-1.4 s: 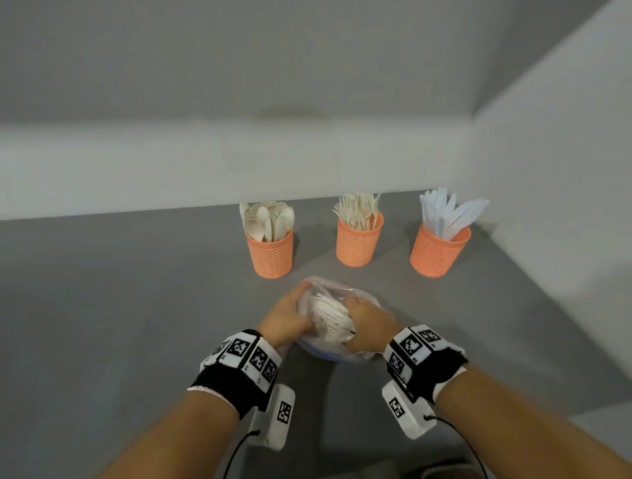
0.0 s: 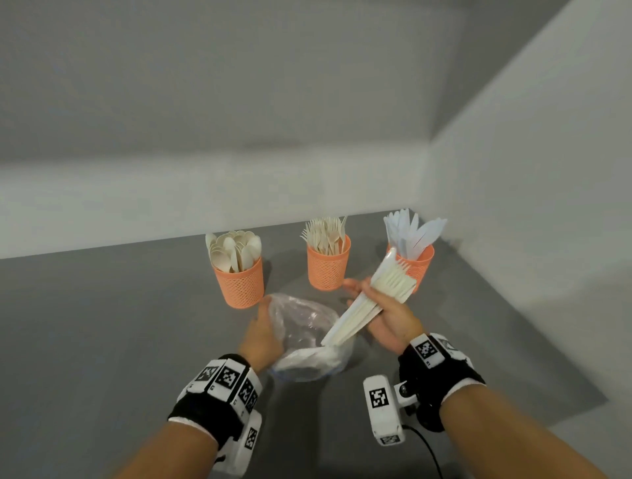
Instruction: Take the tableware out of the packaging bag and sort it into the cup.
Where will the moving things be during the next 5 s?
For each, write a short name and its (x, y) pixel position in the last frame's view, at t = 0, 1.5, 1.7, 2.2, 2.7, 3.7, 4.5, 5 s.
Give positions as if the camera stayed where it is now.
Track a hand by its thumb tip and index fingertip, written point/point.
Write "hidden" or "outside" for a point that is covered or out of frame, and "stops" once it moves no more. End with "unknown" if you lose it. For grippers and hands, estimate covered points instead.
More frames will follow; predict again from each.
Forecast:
clear plastic zip bag: (307, 338) (330, 347) stops
bunch of cream plastic cutlery, mostly forks: (370, 299) (324, 287) (324, 283) (327, 278) (333, 267) (327, 262) (335, 256) (331, 258)
bunch of white plastic knives: hidden (350, 281) (354, 279) (364, 278) (437, 203) hidden hidden hidden
single plastic knife: hidden hidden hidden hidden hidden (342, 256) (427, 230) hidden
left hand: (288, 335)/(271, 295) (349, 282)/(360, 283) (351, 278)/(361, 279) (355, 275)/(360, 275) (346, 245)/(352, 256) (346, 259)/(351, 255) stops
right hand: (354, 283)/(358, 284) (339, 261)/(328, 263) (350, 255)/(336, 247) (362, 250)/(351, 251) (429, 196)/(427, 195) (339, 239)/(341, 242) (439, 212)/(437, 212) (369, 209)/(363, 199)

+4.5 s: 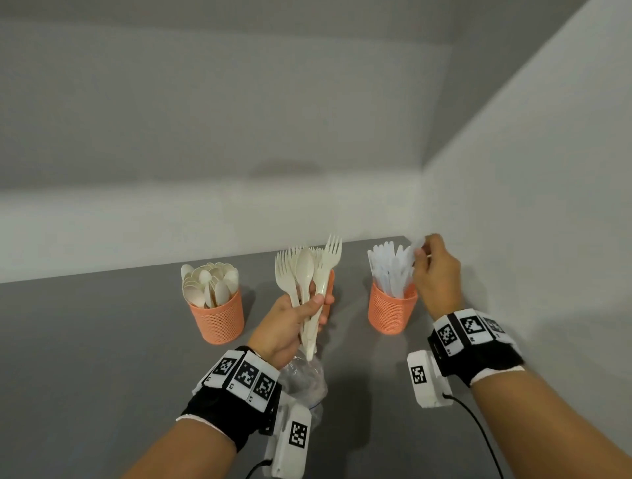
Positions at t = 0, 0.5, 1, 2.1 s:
bunch of cream plastic cutlery, mostly forks: (308, 296) (305, 298) (282, 306) (282, 295)
left hand: (322, 296)/(333, 296) (322, 295)/(331, 295) (302, 296)/(312, 292) (283, 284)/(306, 308)
right hand: (423, 248)/(421, 248) (345, 247)/(339, 236) (290, 266)/(288, 268) (282, 259)/(273, 260)

